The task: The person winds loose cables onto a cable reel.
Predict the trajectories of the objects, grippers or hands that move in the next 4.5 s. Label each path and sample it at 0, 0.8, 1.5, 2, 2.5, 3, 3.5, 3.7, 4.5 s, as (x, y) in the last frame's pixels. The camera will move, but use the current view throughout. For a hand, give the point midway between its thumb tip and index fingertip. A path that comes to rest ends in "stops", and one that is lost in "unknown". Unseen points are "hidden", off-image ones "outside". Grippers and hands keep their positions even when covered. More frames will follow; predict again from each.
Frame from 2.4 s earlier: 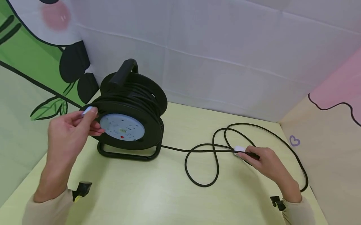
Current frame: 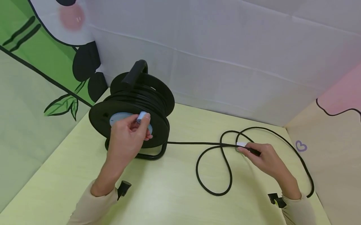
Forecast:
black power cable with white plug: (230, 146) (224, 158) (233, 148) (233, 146) (232, 148) (232, 150) (234, 145) (235, 141) (235, 139)
left hand: (145, 122) (161, 147) (155, 150) (155, 151) (153, 150) (152, 151) (151, 151) (150, 151) (134, 153)
right hand: (237, 153) (218, 162) (238, 153) (245, 144) (244, 142) (239, 143) (250, 145) (257, 143) (255, 149)

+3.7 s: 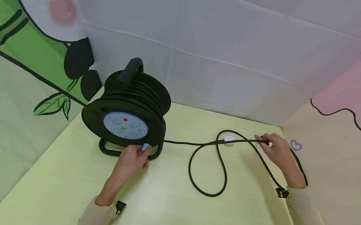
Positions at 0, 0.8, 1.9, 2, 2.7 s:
black power cable with white plug: (232, 141) (232, 140) (223, 141) stops
left hand: (145, 152) (129, 154) (88, 126) (88, 121) (107, 110)
right hand: (254, 143) (252, 149) (228, 147) (228, 146) (233, 141)

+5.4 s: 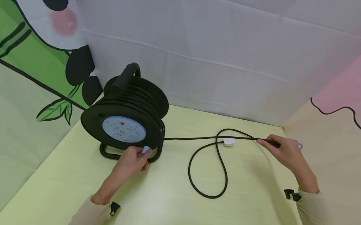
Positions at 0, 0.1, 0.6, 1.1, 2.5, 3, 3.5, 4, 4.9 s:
black power cable with white plug: (217, 139) (218, 138) (217, 139) (217, 143) (216, 141) (218, 140) (217, 142) (228, 138) (213, 142)
left hand: (145, 156) (139, 158) (114, 152) (88, 127) (154, 147) (143, 157) (123, 157) (95, 139) (133, 122)
right hand: (257, 146) (255, 144) (241, 145) (236, 143) (233, 148) (236, 148) (230, 149) (227, 145) (212, 148)

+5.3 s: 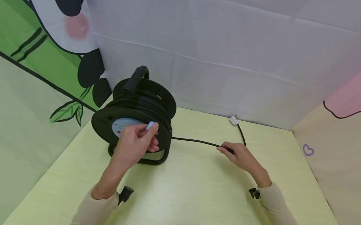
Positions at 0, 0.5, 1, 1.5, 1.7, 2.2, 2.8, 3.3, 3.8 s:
black power cable with white plug: (217, 146) (216, 147) (215, 147) (212, 145) (209, 148) (203, 150) (190, 154) (180, 158) (170, 151)
left hand: (153, 131) (161, 141) (163, 151) (148, 157) (139, 156) (119, 150) (102, 136) (103, 124) (123, 119)
right hand: (215, 152) (217, 154) (218, 154) (220, 155) (219, 158) (213, 160) (194, 161) (196, 159) (198, 163)

